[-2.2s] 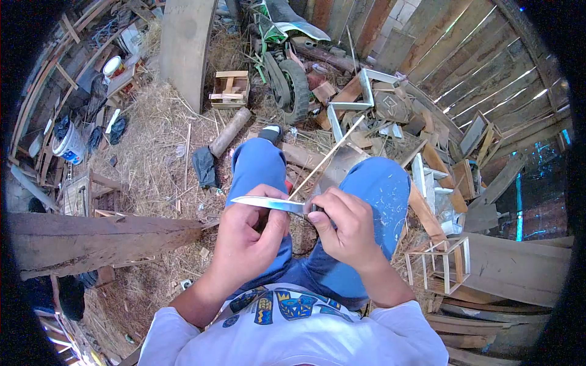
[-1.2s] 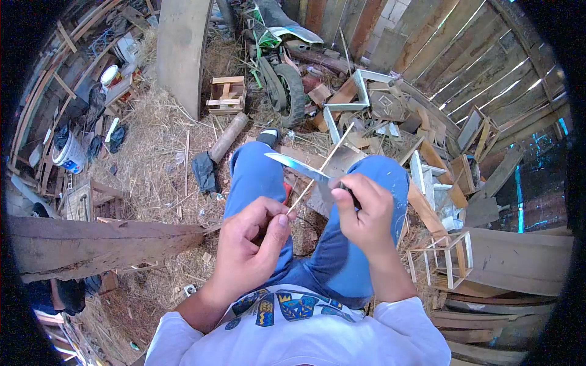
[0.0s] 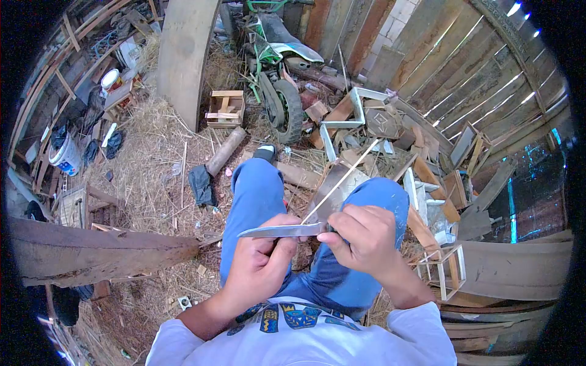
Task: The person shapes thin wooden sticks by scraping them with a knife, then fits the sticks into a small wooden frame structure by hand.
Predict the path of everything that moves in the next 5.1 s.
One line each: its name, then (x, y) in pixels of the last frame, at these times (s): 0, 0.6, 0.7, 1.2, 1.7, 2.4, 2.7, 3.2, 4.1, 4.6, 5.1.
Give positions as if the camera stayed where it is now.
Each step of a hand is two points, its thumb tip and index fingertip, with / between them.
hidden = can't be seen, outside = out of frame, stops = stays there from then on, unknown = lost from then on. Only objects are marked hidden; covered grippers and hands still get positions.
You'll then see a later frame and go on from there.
knife with black handle: (300, 231) (359, 163) (369, 156) (311, 210) (365, 130) (341, 176) (296, 202) (296, 211) (298, 209) (338, 151) (298, 195)
thin wooden stick: (334, 188) (307, 193) (311, 196) (310, 185) (304, 187) (313, 198) (310, 187) (307, 194) (302, 199) (287, 201) (283, 203)
left hand: (294, 235)/(307, 232) (277, 236)/(286, 237) (277, 236)/(284, 242) (286, 227)/(293, 233) (281, 230)/(288, 237) (306, 215)/(312, 224) (297, 213)/(308, 212) (295, 220)/(304, 224) (291, 222)/(299, 228) (283, 213)/(289, 220) (281, 213)/(288, 224)
right hand: (315, 239)/(332, 225) (364, 182)/(372, 182) (378, 171)/(383, 175) (335, 213)/(344, 209) (371, 156)/(371, 165) (328, 179)/(327, 178) (312, 210)/(323, 209) (317, 211)/(331, 206) (314, 216)/(327, 212) (348, 169)/(354, 177) (314, 197)/(328, 199)

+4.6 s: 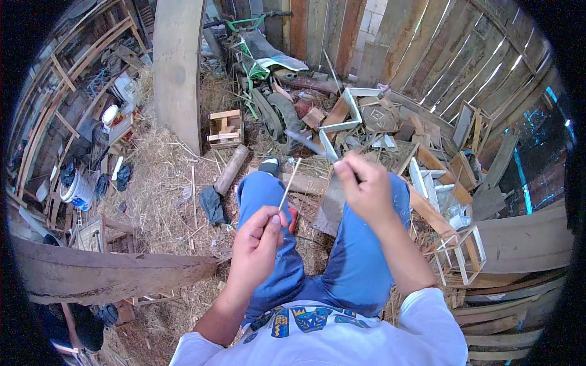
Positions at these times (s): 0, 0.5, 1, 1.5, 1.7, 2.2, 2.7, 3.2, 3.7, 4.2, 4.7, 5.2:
knife with black handle: (322, 151) (290, 197) (319, 153) (318, 155) (282, 209) (325, 146) (303, 188) (293, 193) (291, 195) (285, 206) (304, 174) (316, 160)
thin wooden stick: (281, 204) (277, 207) (271, 219) (266, 219) (276, 205) (281, 212) (280, 213) (284, 212) (286, 213) (283, 214) (282, 212) (283, 220)
left hand: (279, 216)/(286, 222) (276, 216)/(284, 225) (268, 227)/(276, 237) (267, 224)/(275, 234) (273, 223)/(279, 230) (280, 221)/(288, 227) (280, 217)/(288, 228) (284, 212)/(292, 221) (285, 215)/(292, 225) (281, 216)/(290, 223) (280, 216)/(287, 224) (283, 220)/(289, 231)
right hand: (333, 166)/(342, 174) (304, 197)/(320, 197) (322, 166)/(340, 175) (325, 168)/(339, 175) (295, 213)/(312, 207) (332, 158)/(342, 166) (313, 193)/(329, 193) (304, 201)/(327, 198) (306, 193)/(323, 191) (297, 211)/(320, 207) (312, 184)/(331, 186) (322, 174)/(336, 178)

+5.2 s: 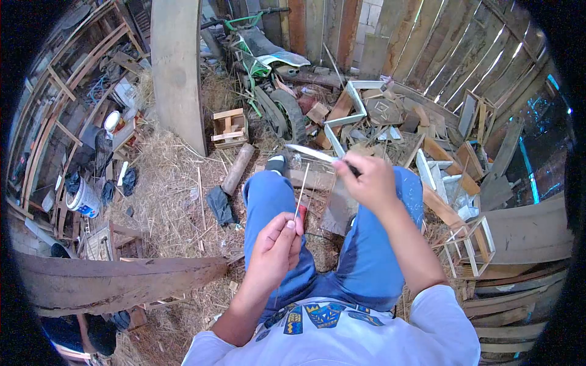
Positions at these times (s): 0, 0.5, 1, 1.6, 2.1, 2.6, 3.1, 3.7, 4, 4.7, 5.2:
knife with black handle: (324, 157) (297, 199) (317, 158) (299, 202) (325, 159) (304, 199) (338, 143) (393, 130) (372, 167) (363, 168) (359, 173)
thin wooden stick: (294, 220) (289, 220) (286, 226) (295, 224) (299, 225) (293, 221) (286, 216) (327, 138) (329, 136) (342, 137) (350, 140)
left hand: (293, 220)/(300, 231) (289, 217)/(294, 228) (287, 222)/(292, 233) (293, 221)/(299, 231) (296, 222)/(303, 233) (292, 217)/(297, 227) (287, 201)/(295, 204) (318, 124)/(318, 123) (316, 129)/(314, 126) (331, 130)/(327, 128) (340, 131)/(335, 126)
right hand: (331, 171)/(345, 175) (312, 203)/(328, 199) (326, 167)/(340, 170) (311, 206)/(327, 200) (333, 167)/(348, 173) (319, 200)/(330, 200) (354, 155)/(354, 160) (402, 142)/(400, 141) (375, 178)/(376, 175) (367, 178)/(367, 170) (365, 183)/(366, 175)

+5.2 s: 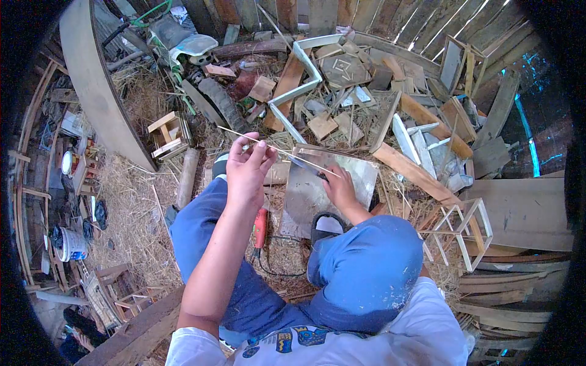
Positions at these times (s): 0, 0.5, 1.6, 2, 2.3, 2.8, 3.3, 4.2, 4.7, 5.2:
thin wooden stick: (281, 151) (281, 150) (459, 217) (472, 204) (474, 204) (510, 145) (146, 249) outside outside outside
small white wooden box frame: (457, 235) (457, 235) (457, 235) (457, 235) (463, 236) (471, 187) (286, 190) (257, 297) (234, 340) (230, 350)
left hand: (262, 143)/(256, 135) (265, 141)/(260, 132) (426, 165)/(423, 166) (427, 181)/(424, 183) (406, 172)/(404, 174) (319, 148)/(322, 151) (155, 212)/(208, 184) (190, 339)/(198, 320) outside/(191, 358) outside
right hand: (324, 183)/(323, 172) (343, 149)/(341, 148) (452, 244)/(452, 245) (463, 238)/(463, 238) (463, 237)/(465, 236) (507, 184)/(510, 184) (285, 267)/(297, 249) outside outside outside

